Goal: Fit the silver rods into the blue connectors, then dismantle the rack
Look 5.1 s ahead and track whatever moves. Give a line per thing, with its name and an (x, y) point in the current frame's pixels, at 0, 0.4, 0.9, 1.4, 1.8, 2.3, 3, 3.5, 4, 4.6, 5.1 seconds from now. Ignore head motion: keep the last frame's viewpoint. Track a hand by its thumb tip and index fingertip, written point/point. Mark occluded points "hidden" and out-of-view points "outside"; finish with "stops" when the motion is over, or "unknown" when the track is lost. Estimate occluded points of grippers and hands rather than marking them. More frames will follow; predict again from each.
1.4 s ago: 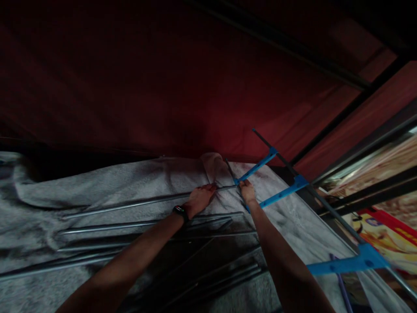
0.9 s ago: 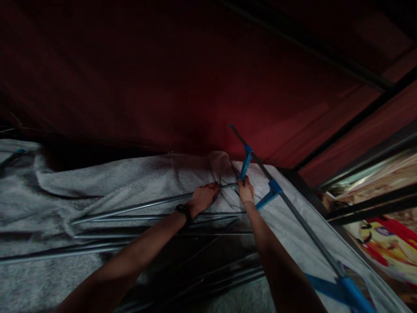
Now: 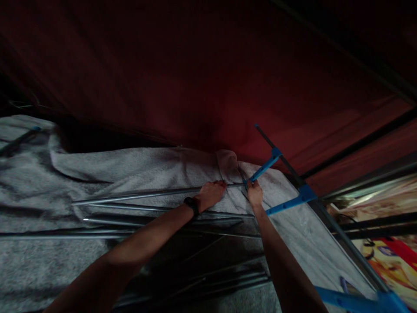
rack side frame with blue connectors: (303, 198) (300, 198) (299, 198) (297, 196) (291, 198) (286, 200) (308, 209) (328, 225) (327, 225) (327, 226) (319, 225)
silver rod: (160, 193) (159, 191) (163, 195) (161, 191) (162, 188) (166, 192) (175, 194) stops
silver rod: (160, 210) (160, 210) (160, 210) (160, 210) (160, 210) (160, 210) (172, 205) (167, 218) (171, 222) (172, 220) (169, 222)
left hand: (219, 190)/(226, 187) (219, 190)/(224, 188) (219, 193)/(225, 190) (223, 188)/(224, 186) (220, 188)/(224, 185) (224, 193)/(225, 185) (219, 211)/(221, 206) (221, 220)/(225, 219) (225, 221)/(228, 222) stops
right hand: (250, 182)/(248, 181) (248, 185)/(246, 182) (251, 185)/(247, 183) (260, 170)/(251, 173) (257, 172)/(250, 176) (256, 179)/(249, 176) (266, 201)/(262, 205) (276, 207)/(272, 212) unknown

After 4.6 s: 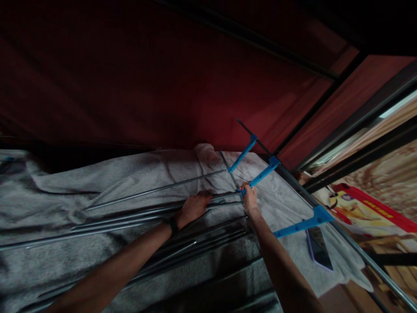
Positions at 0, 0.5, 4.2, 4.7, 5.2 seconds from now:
rack side frame with blue connectors: (281, 185) (277, 186) hidden (274, 194) (274, 194)
silver rod: (160, 209) (159, 211) (148, 217) stops
left hand: (207, 203)/(210, 204) (208, 203)/(212, 204) (202, 192)/(205, 186) (187, 215)/(204, 205) (195, 213)/(202, 209)

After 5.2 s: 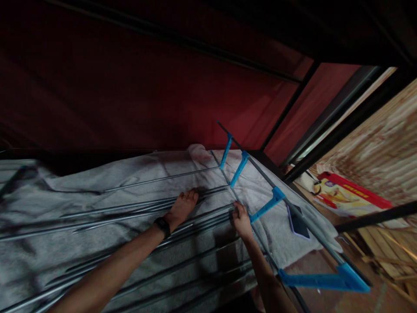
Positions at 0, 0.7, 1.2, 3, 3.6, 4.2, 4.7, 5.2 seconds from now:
rack side frame with blue connectors: (254, 178) (253, 180) (255, 181) (251, 182) (245, 183) stops
silver rod: hidden (154, 250) (148, 260) (155, 255) (170, 258) stops
silver rod: hidden hidden hidden (67, 229) (101, 224) (88, 218) (86, 209) (109, 217)
left hand: (191, 201)/(197, 198) (202, 240)/(218, 228) (198, 240)/(215, 227) (194, 238)/(199, 225) (36, 227)/(42, 214) (84, 225)/(96, 220) (81, 212)/(93, 205) (99, 223)/(105, 220)
right hand: (236, 213)/(233, 204) (253, 214)/(250, 215) (251, 212)/(247, 212) (248, 227)/(254, 216) (196, 209)/(192, 202) (189, 196)/(188, 195) (186, 268)/(178, 252) (182, 256)/(173, 258)

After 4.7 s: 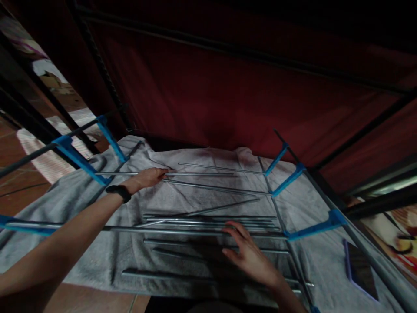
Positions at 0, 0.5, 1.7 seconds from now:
silver rod: (168, 175) (178, 185) (184, 188)
left hand: (164, 176)/(169, 174) (172, 187)/(173, 186) (167, 210)/(168, 208)
right hand: (227, 247)/(222, 231) (222, 236)/(214, 235) (215, 229)/(205, 212)

